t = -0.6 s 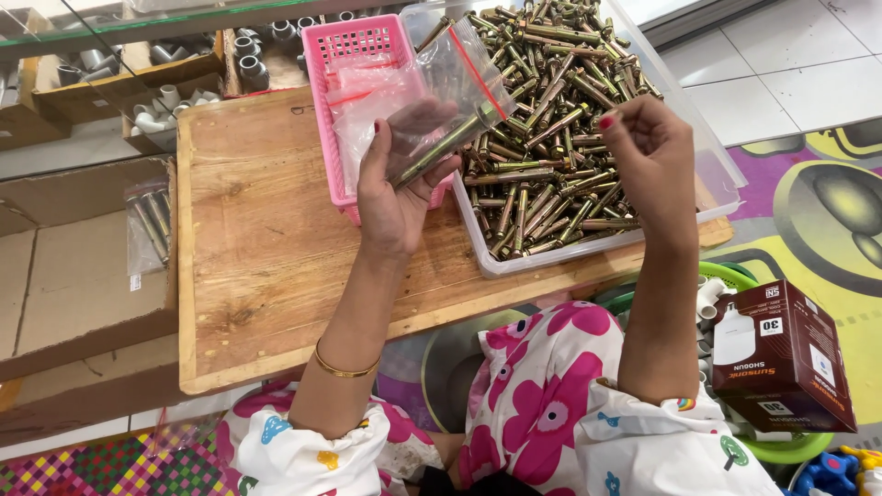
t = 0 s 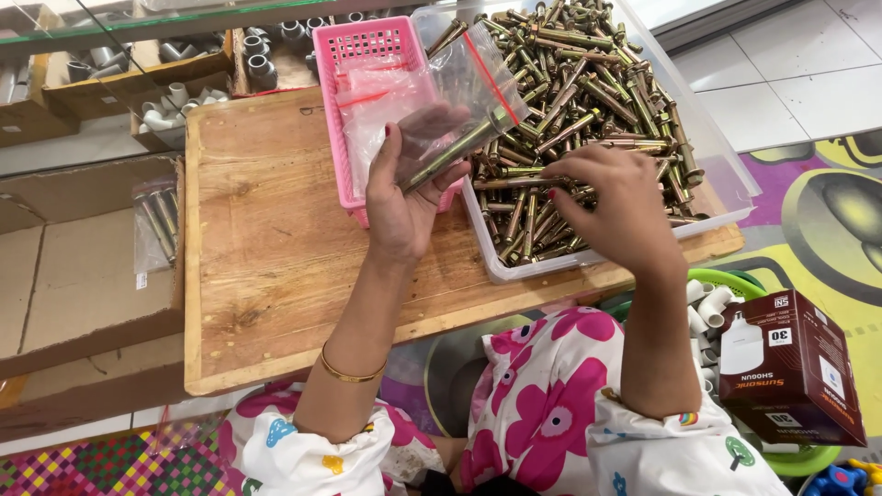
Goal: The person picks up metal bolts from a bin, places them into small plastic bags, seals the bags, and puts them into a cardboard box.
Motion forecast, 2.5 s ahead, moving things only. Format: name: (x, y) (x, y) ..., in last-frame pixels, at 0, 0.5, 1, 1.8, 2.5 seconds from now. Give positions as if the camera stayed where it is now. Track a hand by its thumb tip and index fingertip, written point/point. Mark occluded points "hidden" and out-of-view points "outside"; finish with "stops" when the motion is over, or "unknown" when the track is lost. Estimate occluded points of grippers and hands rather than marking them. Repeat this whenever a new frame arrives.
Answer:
long brass-colored bolt: (513, 182) (515, 182) (588, 166) (588, 140) (588, 140)
right hand: (554, 195)/(544, 178) (548, 184)/(544, 174) (648, 134)/(631, 136) (556, 223)/(543, 209) (540, 223)/(547, 214)

